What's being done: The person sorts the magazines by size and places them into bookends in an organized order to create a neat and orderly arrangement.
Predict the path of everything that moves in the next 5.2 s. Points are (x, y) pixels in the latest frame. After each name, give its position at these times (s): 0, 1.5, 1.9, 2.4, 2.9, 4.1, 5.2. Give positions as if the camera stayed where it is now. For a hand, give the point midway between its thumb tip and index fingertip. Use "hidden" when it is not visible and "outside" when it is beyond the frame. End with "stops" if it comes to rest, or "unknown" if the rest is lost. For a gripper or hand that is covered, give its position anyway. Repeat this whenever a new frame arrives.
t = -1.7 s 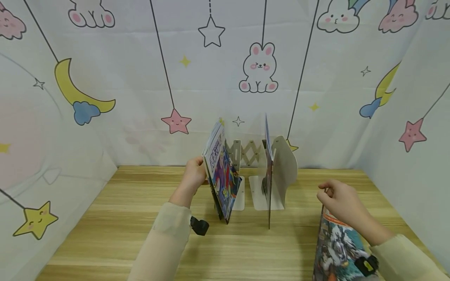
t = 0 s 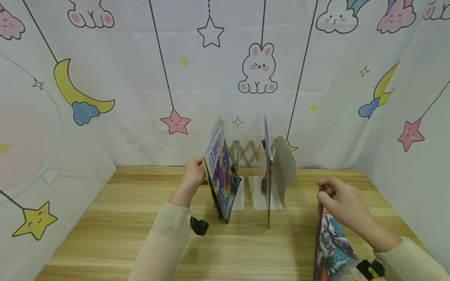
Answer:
magazine with illustrated front and purple back cover: (333, 249) (322, 244) (320, 243) (318, 240) (316, 237) (320, 234) (319, 223)
right hand: (313, 186) (312, 187) (311, 187) (313, 187) (311, 188) (319, 187) (328, 178)

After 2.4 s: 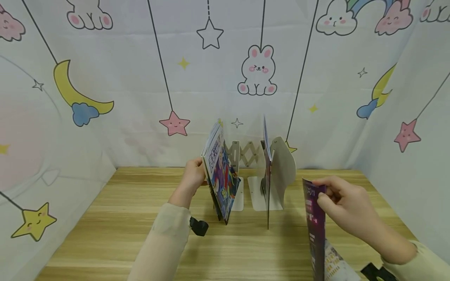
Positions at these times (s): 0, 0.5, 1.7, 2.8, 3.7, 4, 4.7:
magazine with illustrated front and purple back cover: (317, 240) (315, 237) (319, 235) (318, 224) (320, 218) (313, 221) (292, 180)
right hand: (312, 188) (310, 189) (318, 188) (327, 178) (333, 163) (334, 161) (306, 142)

